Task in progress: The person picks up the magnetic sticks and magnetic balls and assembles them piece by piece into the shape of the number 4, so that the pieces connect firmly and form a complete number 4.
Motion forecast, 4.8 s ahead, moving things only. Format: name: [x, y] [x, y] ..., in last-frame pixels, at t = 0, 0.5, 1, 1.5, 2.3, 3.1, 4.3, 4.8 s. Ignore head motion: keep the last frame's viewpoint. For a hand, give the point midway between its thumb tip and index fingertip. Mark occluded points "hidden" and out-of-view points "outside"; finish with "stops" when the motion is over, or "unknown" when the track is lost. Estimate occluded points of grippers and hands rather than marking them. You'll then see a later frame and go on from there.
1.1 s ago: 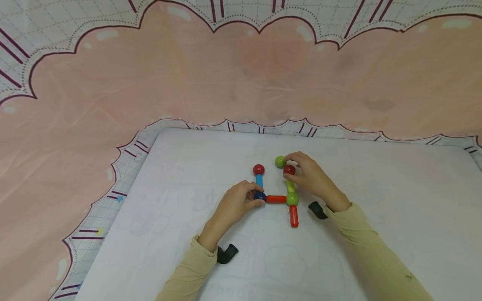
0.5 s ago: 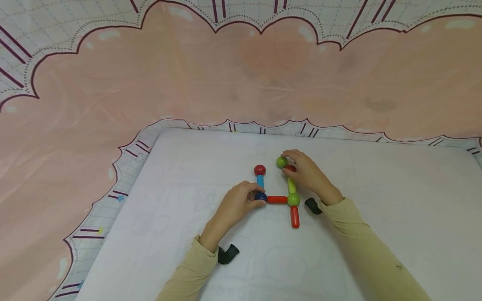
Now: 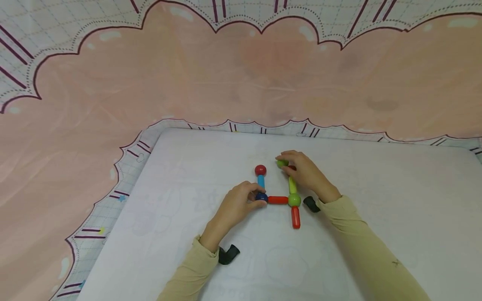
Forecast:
green magnetic ball: [282, 162] [283, 162] [284, 161] [288, 161] [298, 167] [309, 177] [313, 192] [312, 197]
left hand: [261, 199] [261, 199] [262, 199] [262, 199] [272, 196] [286, 199] [292, 202] [292, 200]
right hand: [274, 164] [274, 165] [277, 162] [280, 164] [289, 171] [299, 181] [306, 194] [306, 199]

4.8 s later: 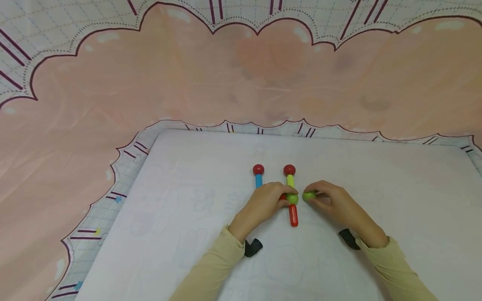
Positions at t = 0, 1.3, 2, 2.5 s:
green magnetic ball: [309, 196] [306, 217] [302, 224] [298, 226]
right hand: [302, 198] [299, 219] [295, 225] [294, 226]

